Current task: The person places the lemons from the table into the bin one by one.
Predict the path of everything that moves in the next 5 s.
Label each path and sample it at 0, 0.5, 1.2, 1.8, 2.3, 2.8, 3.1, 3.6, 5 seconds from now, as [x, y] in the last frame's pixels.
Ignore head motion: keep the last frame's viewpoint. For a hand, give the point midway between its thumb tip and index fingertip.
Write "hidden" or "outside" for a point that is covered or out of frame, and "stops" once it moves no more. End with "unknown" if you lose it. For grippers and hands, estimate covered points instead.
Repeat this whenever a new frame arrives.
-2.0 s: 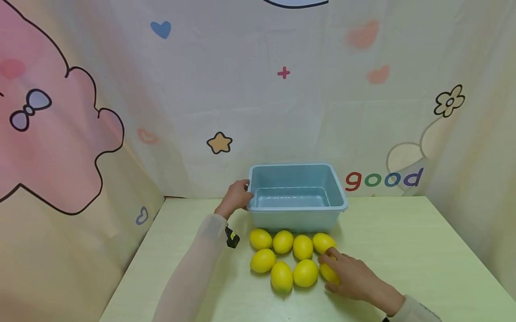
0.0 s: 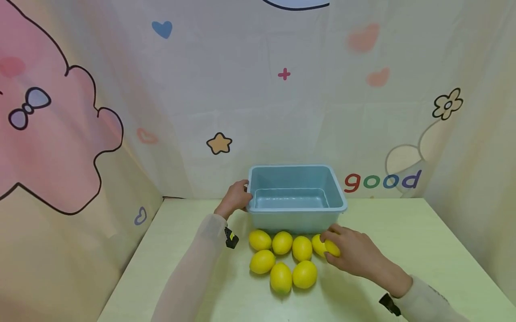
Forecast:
yellow lemon: [334, 248] [337, 216] [323, 186] [316, 173] [315, 168] [312, 173] [311, 179] [313, 184] hidden
right hand: [322, 243] [323, 213] [313, 186] [307, 175] [308, 172] [303, 177] stops

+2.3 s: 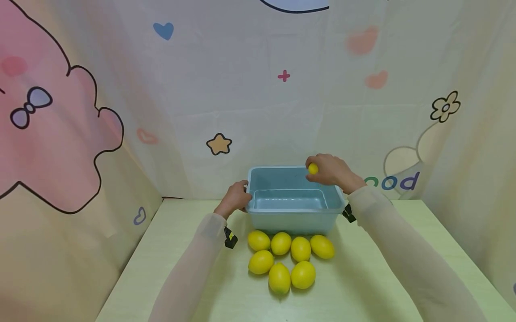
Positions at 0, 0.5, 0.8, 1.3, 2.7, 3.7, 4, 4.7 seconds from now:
yellow lemon: [314, 169] [311, 174] [310, 180] [312, 185] hidden hidden [306, 208] [306, 208]
right hand: [307, 173] [302, 178] [300, 182] [300, 183] [301, 180] [311, 206] [315, 222] [315, 240]

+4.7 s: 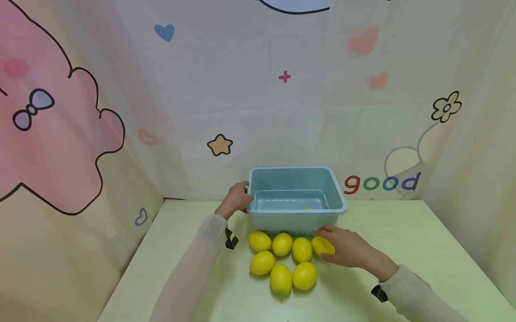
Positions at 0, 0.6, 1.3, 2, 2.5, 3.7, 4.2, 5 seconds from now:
yellow lemon: [323, 247] [322, 248] [321, 250] [324, 250] [325, 248] [324, 224] [322, 212] [319, 186]
right hand: [316, 240] [314, 243] [313, 246] [318, 249] [317, 245] [313, 223] [312, 210] [310, 187]

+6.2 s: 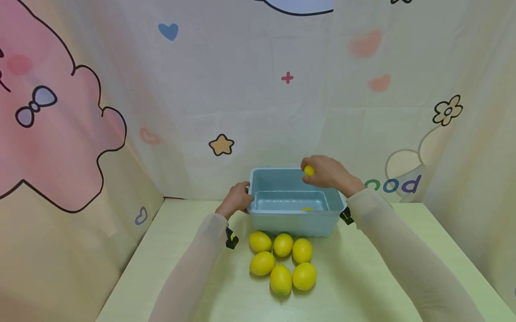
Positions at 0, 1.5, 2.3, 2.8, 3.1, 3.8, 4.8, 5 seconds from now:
yellow lemon: [310, 171] [303, 181] [268, 204] stops
right hand: [303, 174] [295, 184] [295, 182] [295, 179] [295, 179] [298, 195] [301, 244] [300, 254]

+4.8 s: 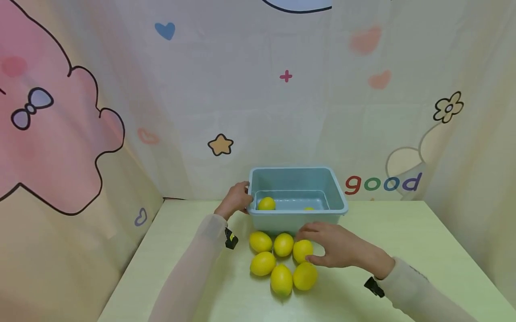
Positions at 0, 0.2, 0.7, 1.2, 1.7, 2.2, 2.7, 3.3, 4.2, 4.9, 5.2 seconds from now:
yellow lemon: [305, 276] [305, 276] [305, 276] [305, 276] [307, 282] [307, 283] [308, 286] [310, 284] [312, 265] [312, 239] [311, 228]
right hand: [301, 244] [301, 254] [301, 267] [301, 271] [299, 279] [300, 281] [302, 284] [306, 282] [308, 263] [306, 240] [305, 229]

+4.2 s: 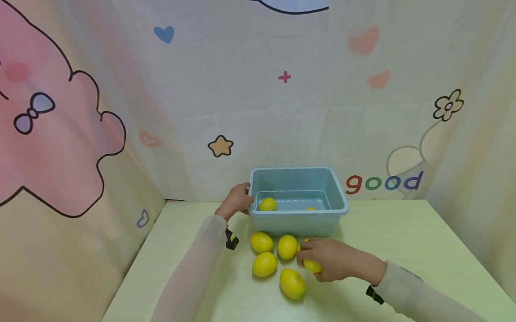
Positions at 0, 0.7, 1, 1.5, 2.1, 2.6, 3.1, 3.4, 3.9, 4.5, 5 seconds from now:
yellow lemon: [313, 265] [312, 239] [312, 228] [312, 205] [309, 188] [307, 175] [303, 171] [301, 172] [304, 174] [306, 179] [309, 186]
right hand: [309, 263] [306, 240] [305, 229] [305, 207] [304, 191] [302, 180] [299, 176] [297, 176] [300, 179] [302, 183] [302, 183]

